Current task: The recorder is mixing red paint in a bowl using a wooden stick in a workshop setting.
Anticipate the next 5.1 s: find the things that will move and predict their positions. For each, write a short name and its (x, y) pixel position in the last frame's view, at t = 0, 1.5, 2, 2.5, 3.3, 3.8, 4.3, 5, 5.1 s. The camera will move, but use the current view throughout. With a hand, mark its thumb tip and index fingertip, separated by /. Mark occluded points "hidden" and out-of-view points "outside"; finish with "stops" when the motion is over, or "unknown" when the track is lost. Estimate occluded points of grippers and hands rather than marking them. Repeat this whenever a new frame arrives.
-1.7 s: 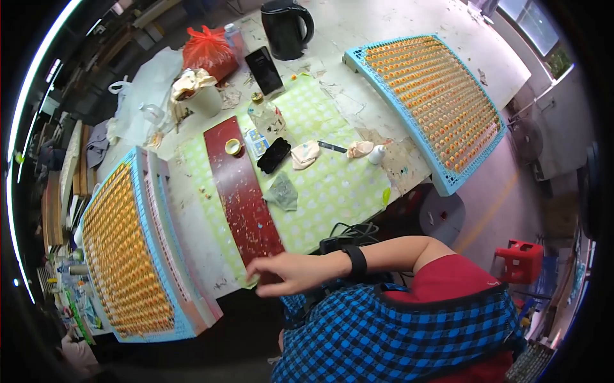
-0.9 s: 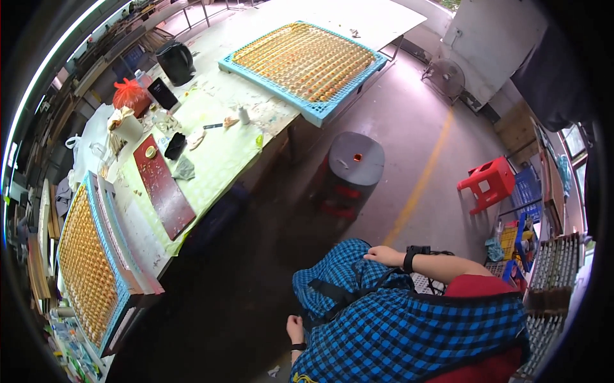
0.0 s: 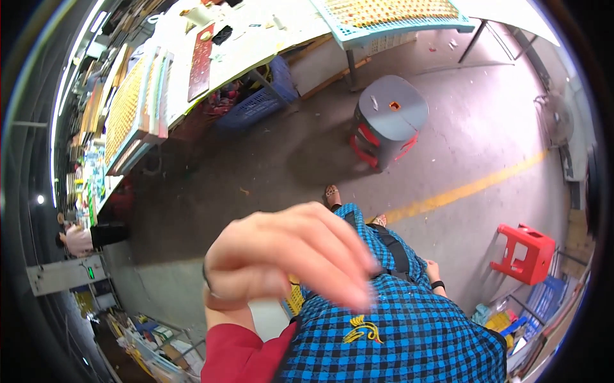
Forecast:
left hand: (303, 275)/(342, 296) outside unknown
right hand: (423, 259)/(420, 262) (421, 244)/(419, 245) (402, 228)/(405, 226) (345, 190)/(344, 191) (312, 199)/(308, 192) (265, 160)/(280, 158) (264, 152)/(277, 146) (257, 171)/(263, 175) (268, 171)/(273, 176)

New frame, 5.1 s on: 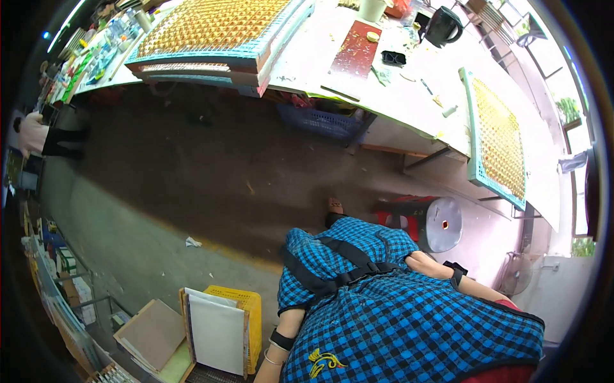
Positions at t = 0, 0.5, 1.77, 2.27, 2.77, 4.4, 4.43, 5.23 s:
left hand: (314, 292)/(318, 288) (315, 275)/(319, 271) (283, 275)/(281, 265) (203, 239)/(205, 237) (140, 213)/(144, 219) (103, 55)/(103, 52) (104, 54)/(103, 50) (106, 44)/(110, 42)
right hand: (396, 255)/(390, 257) (361, 273)/(353, 263) (385, 226)/(374, 218) (184, 82)/(182, 87) (119, 96)/(120, 100) (93, 91)/(93, 94) (91, 92)/(92, 95) (93, 70)/(93, 73)

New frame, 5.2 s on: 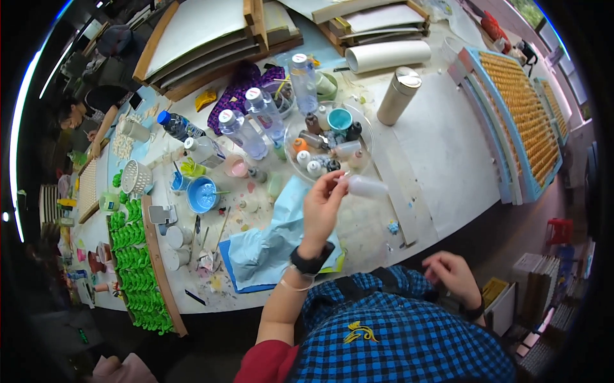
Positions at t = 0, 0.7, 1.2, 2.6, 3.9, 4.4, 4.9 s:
translucent pinkish squeeze bottle: (366, 187) (380, 243) (350, 149) stops
gray-stained squeeze bottle with dark cap: (314, 141) (314, 141) (314, 141) (314, 141) (322, 139) (363, 213) (303, 139)
small pink nozzle cap: (343, 179) (358, 234) (340, 152) hidden hidden hidden hidden
left hand: (344, 183)/(343, 172) (362, 242)/(361, 219) (357, 166)/(351, 152) (290, 157)/(289, 154) (313, 135)/(312, 128) (353, 212)/(349, 190) (302, 145)/(294, 134)
right hand: (433, 262)/(426, 266) (394, 232)/(370, 246) (419, 226)/(409, 219) (432, 206)/(424, 204) (438, 217)/(432, 213) (413, 207)/(390, 199) (424, 228)/(411, 228)

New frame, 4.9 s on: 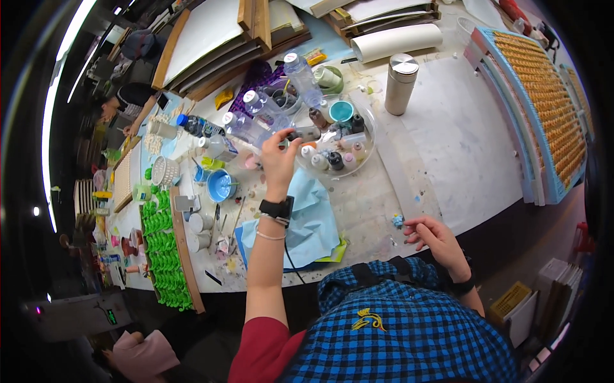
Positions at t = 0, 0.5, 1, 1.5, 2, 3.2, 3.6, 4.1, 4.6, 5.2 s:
translucent pinkish squeeze bottle: (353, 141) (353, 141) (350, 141) (354, 146) (339, 197) (339, 260) (353, 268) (360, 269) (349, 247) (324, 247)
left hand: (298, 140)/(291, 130) (280, 155)/(274, 147) (279, 248)/(278, 243) (274, 271)/(273, 267) (296, 229)/(298, 214) (355, 268)/(334, 246) (367, 266)/(347, 254) (377, 275)/(375, 257) (356, 247)/(340, 236) (264, 209)/(245, 200)
right hand: (418, 226)/(406, 225) (431, 206)/(423, 205) (362, 137)/(357, 135) (364, 140)/(363, 141) (348, 209)/(337, 200) (336, 248)/(354, 246) (340, 254)/(354, 253) (350, 253)/(364, 255) (337, 236)/(353, 237) (326, 229)/(344, 236)

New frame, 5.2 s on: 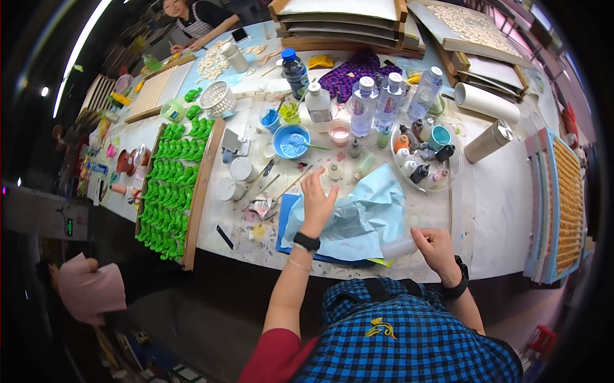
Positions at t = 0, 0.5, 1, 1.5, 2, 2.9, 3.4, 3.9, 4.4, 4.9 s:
translucent pinkish squeeze bottle: (399, 248) (410, 256) (416, 249) (417, 249) (417, 250) (456, 254) (454, 248) (451, 249) (445, 253) (435, 261)
cream-colored squeeze bottle: (334, 171) (343, 171) (352, 168) (357, 168) (357, 163) (425, 144) (436, 143) (440, 144) (336, 167) (348, 157)
left hand: (336, 187)/(322, 169) (337, 168)/(336, 160) (348, 175)/(346, 150) (353, 178)/(350, 145) (360, 174)/(354, 151) (422, 142)/(412, 138) (430, 137)/(421, 136) (432, 156)/(429, 132) (337, 175)/(330, 158) (357, 198)/(346, 182)
right hand: (413, 231)/(417, 244) (427, 241)/(428, 255) (432, 233)/(429, 244) (433, 235)/(432, 247) (431, 238)/(430, 249) (472, 246)/(468, 261) (469, 238)/(468, 256) (467, 238)/(464, 253) (460, 240)/(458, 255) (452, 248)/(451, 260)

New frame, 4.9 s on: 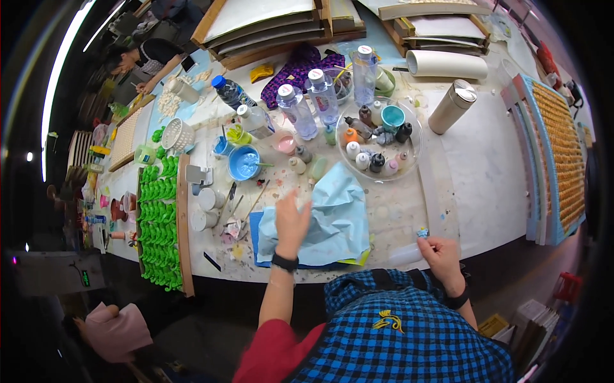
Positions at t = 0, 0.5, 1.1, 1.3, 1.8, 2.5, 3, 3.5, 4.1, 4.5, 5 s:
translucent pinkish squeeze bottle: (405, 255) (375, 316) (327, 354) (300, 368) (271, 368) (216, 333) (178, 304) (176, 315) (186, 310) (192, 308) (196, 298)
small pink nozzle cap: hidden hidden hidden hidden hidden hidden (193, 292) (186, 310) (192, 305) (196, 302) hidden
crumpled paint-stained tissue: (233, 229) (233, 229) (233, 229) (233, 229) (233, 229) (233, 229) (233, 229) (233, 229) (241, 220) (235, 223) (182, 287)
left hand: (313, 204)/(298, 191) (389, 321)/(390, 310) (336, 359)/(341, 344) (308, 370)/(312, 352) (278, 369)/(279, 358) (222, 331)/(220, 325) (190, 305)/(176, 297) (189, 317)/(176, 306) (198, 310)/(185, 305) (202, 304)/(191, 299) (202, 297)/(193, 291)
right hand: (421, 239)/(424, 250) (379, 311)/(385, 306) (329, 356)/(331, 343) (298, 370)/(301, 362) (264, 366)/(270, 359) (209, 323)/(206, 319) (195, 298)/(192, 288) (189, 313)/(188, 302) (239, 214)/(251, 204) (239, 218)/(246, 217) (193, 310)/(193, 305)

